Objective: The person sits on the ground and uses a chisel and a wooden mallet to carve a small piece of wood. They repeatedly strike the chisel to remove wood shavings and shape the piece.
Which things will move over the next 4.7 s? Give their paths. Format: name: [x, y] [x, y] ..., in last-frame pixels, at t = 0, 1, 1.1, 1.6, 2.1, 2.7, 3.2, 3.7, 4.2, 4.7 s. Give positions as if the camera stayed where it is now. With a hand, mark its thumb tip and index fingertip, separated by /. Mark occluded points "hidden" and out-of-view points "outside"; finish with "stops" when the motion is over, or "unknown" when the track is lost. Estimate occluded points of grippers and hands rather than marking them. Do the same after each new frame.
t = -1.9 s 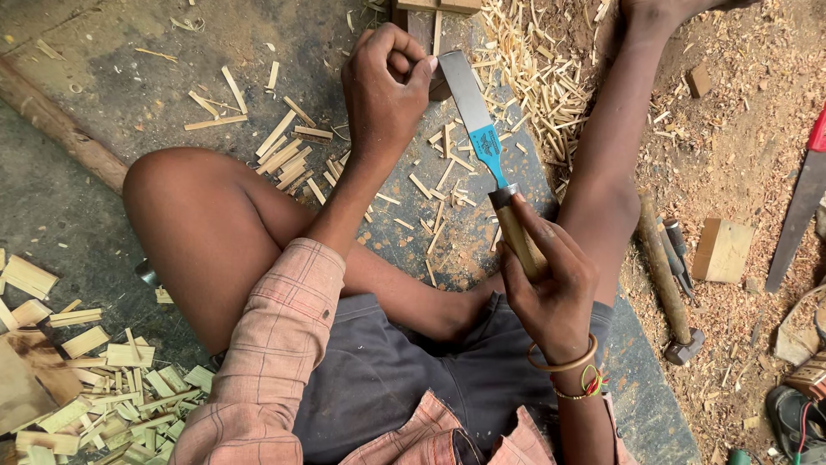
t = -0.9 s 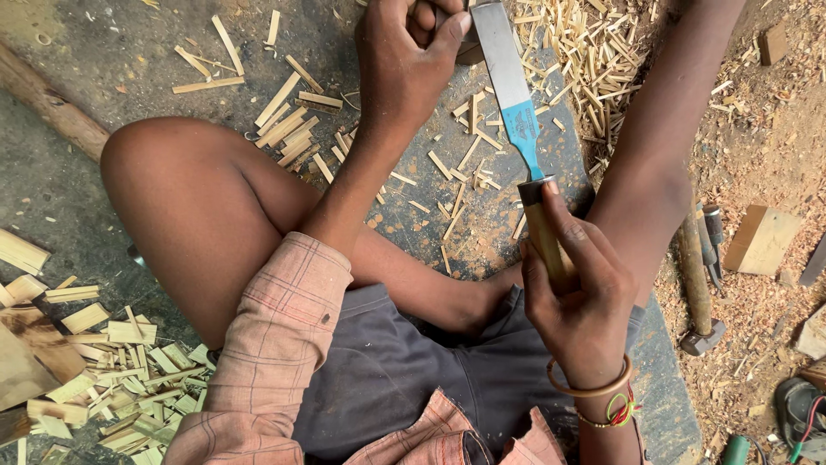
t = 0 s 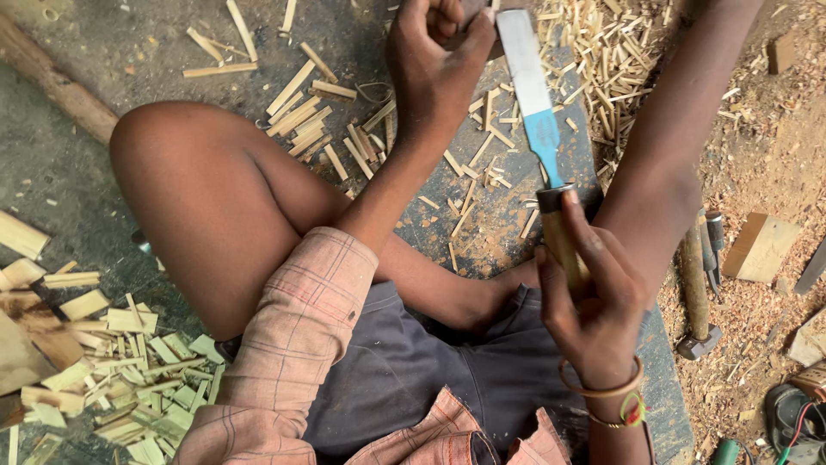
chisel with blue blade and wooden handle: [549, 161] [526, 147] [527, 149] [525, 124] [590, 183] [581, 176] [572, 175] [558, 147] [558, 148] [541, 147]
thin pale wooden stick: [494, 8] outside outside outside [517, 1] outside outside outside outside outside
left hand: [483, 12]/[457, 30] [484, 17]/[454, 32] [482, 19]/[449, 30] [487, 25]/[458, 25] [499, 34]/[506, 17] [517, 34]/[506, 7] [486, 12]/[487, 1] [501, 2]/[495, 11] [502, 10]/[495, 16] [498, 10]/[490, 13]
right hand: [551, 250]/[568, 189] [519, 234]/[540, 177] [519, 231]/[536, 174] [513, 220]/[538, 159] [559, 263]/[609, 214] [560, 260]/[603, 211] [559, 263]/[598, 210] [548, 246]/[588, 186] [545, 247]/[583, 187] [515, 242]/[558, 186]

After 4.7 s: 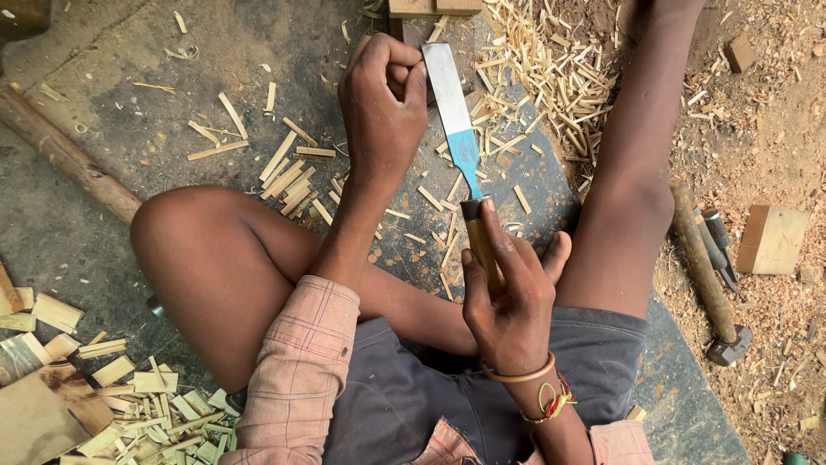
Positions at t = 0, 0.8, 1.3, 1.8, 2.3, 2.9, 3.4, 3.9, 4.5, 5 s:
chisel with blue blade and wooden handle: [469, 172] [486, 174] [477, 166] [473, 146] [488, 165] [478, 169] [495, 178] [478, 168] [476, 162] [523, 196]
thin pale wooden stick: [438, 31] [442, 34] [441, 26] [438, 23] [423, 36] [424, 34] [444, 38] [436, 31] [436, 46] [449, 45]
left hand: [419, 67]/[410, 72] [435, 72]/[423, 69] [438, 65]/[422, 72] [435, 72]/[418, 76] [404, 89]/[401, 82] [418, 76]/[378, 52] [437, 74]/[389, 35] [430, 74]/[384, 35] [432, 86]/[391, 48] [443, 84]/[442, 53]
right hand: [466, 256]/[487, 202] [489, 257]/[512, 203] [470, 244]/[492, 202] [470, 223]/[496, 183] [491, 248]/[511, 187] [485, 252]/[501, 195] [503, 266]/[520, 207] [477, 248]/[496, 191] [468, 234]/[493, 182] [512, 272]/[545, 224]

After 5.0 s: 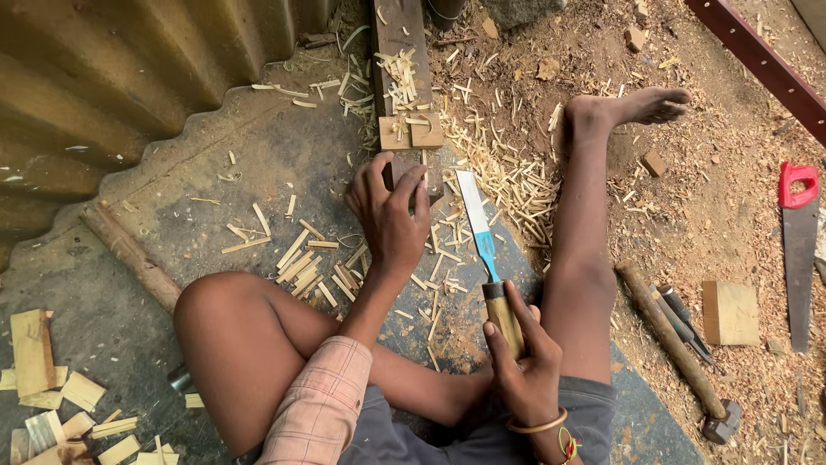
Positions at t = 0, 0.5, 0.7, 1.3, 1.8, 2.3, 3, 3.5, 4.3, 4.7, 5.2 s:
chisel with blue blade and wooden handle: [488, 261] [491, 255] [483, 258] [470, 253] [462, 249] [453, 229] [505, 252] [488, 256] [482, 231] [475, 242] [471, 247]
left hand: [422, 187]/[419, 167] [419, 185]/[422, 168] [421, 184]/[413, 162] [418, 181]/[382, 154] [414, 177]/[378, 151] [413, 185]/[407, 170] [427, 188]/[431, 172] [433, 182]/[416, 169] [424, 179]/[409, 153] [424, 182]/[380, 157] [423, 181]/[382, 153]
right hand: [488, 323]/[507, 281] [492, 315]/[511, 275] [492, 321]/[506, 278] [485, 318]/[488, 269] [469, 306]/[477, 264] [460, 285]/[473, 243] [509, 313]/[527, 275] [501, 316]/[516, 275] [510, 293]/[508, 245] [493, 304]/[500, 257] [490, 313]/[498, 265]

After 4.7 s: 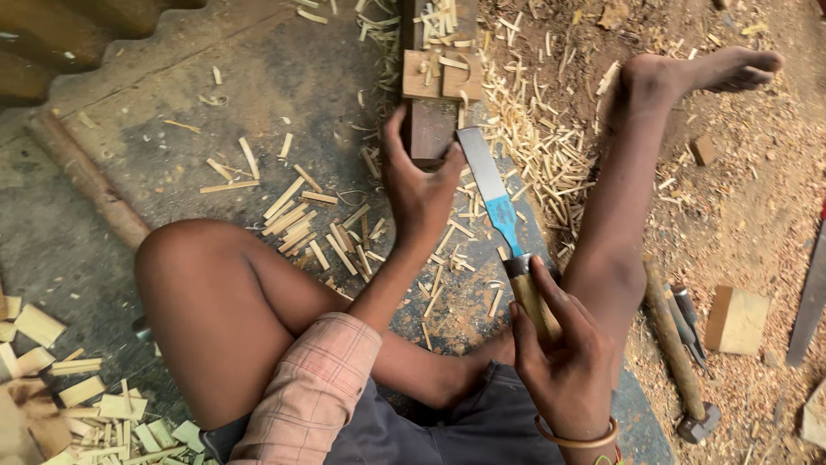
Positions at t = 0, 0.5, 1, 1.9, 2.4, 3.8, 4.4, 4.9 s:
chisel with blue blade and wooden handle: [508, 232] [502, 237] [489, 231] [551, 228] [493, 250] [488, 219] [494, 248] [489, 243]
thin pale wooden stick: [461, 119] [462, 119] [459, 117] [462, 129] [455, 135] [432, 121] [514, 197] [509, 219]
left hand: [455, 146]/[406, 106] [454, 145]/[409, 101] [449, 143]/[405, 102] [452, 154]/[417, 115] [452, 155]/[438, 155] [427, 138]/[417, 145] [501, 218]/[492, 202] [527, 223]/[516, 220]
right hand: [516, 308]/[536, 257] [511, 318]/[530, 265] [488, 294]/[512, 250] [521, 306]/[560, 268] [498, 315]/[523, 274] [482, 286]/[515, 246] [481, 317]/[515, 259] [482, 300]/[508, 242]

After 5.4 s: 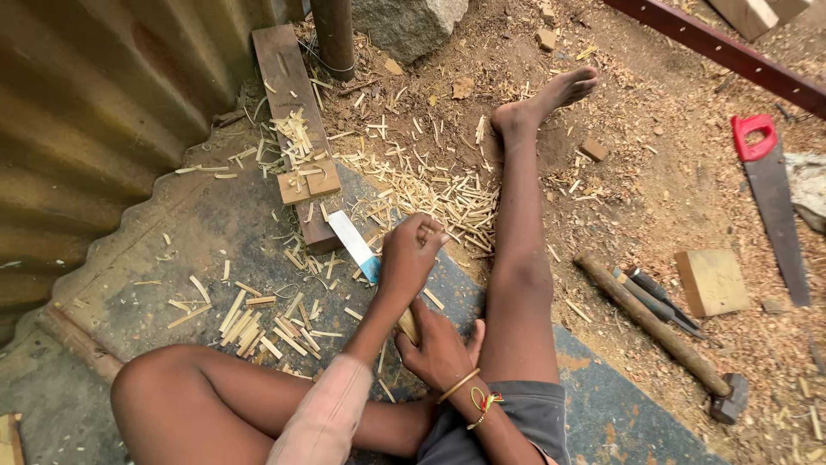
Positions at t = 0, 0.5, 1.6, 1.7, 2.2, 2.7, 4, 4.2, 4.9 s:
chisel with blue blade and wooden handle: [378, 276] [388, 285] [400, 288] [401, 286] [414, 298] [340, 220] [222, 178] [222, 177] [193, 163]
thin pale wooden stick: hidden hidden [258, 279] [273, 269] [286, 208] [303, 213] [303, 216] [304, 214] [303, 207]
left hand: [447, 236]/[438, 234] [230, 311]/[226, 300] [267, 288]/[258, 263] [277, 283]/[269, 261] [283, 214]/[279, 199] [296, 218]/[296, 206] [302, 219]/[301, 206] [301, 219]/[301, 207] [295, 216]/[295, 206]
right hand: [403, 336]/[411, 299] [400, 337]/[404, 291] [405, 350]/[413, 310] [405, 344]/[422, 283] [437, 330]/[441, 281] [353, 140]/[380, 125] [206, 103]/[247, 116] [206, 104]/[243, 118] [173, 75]/[208, 87]

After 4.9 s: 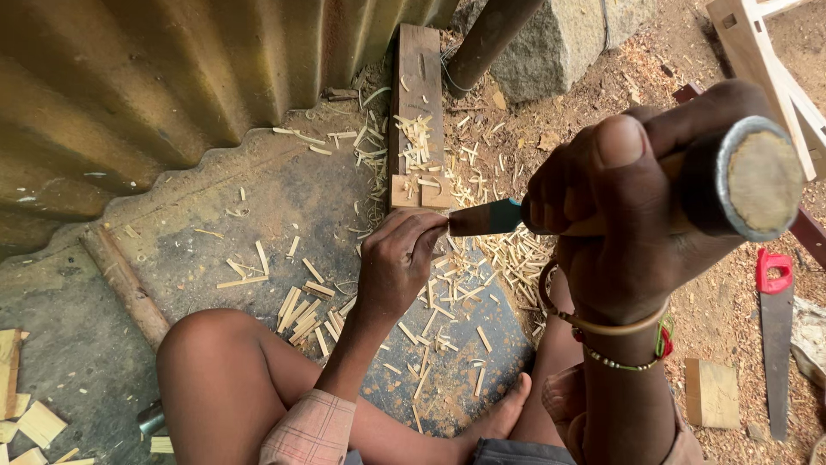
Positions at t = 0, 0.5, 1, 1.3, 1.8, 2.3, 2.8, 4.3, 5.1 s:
chisel with blue blade and wooden handle: [549, 211] [551, 205] [503, 206] [527, 216] [555, 199] [505, 208] [482, 230] [471, 315] [478, 323]
thin pale wooden stick: [445, 226] [452, 221] [439, 235] [448, 236] [458, 220] hidden hidden [376, 234] [435, 241]
left hand: [434, 233]/[437, 222] [440, 233]/[443, 221] [437, 230]/[441, 222] [439, 237]/[445, 226] [440, 235]/[445, 222] [437, 237]/[441, 224] [437, 232]/[439, 222] [355, 242]/[351, 229] [429, 269]/[424, 265]
right hand: [607, 125]/[629, 147] [586, 126]/[615, 155] [502, 133]/[525, 156] [525, 143]/[562, 158] [561, 158]/[589, 181] [492, 150]/[514, 175] [475, 171]/[494, 187] [479, 378]/[470, 344] [482, 394]/[498, 340]

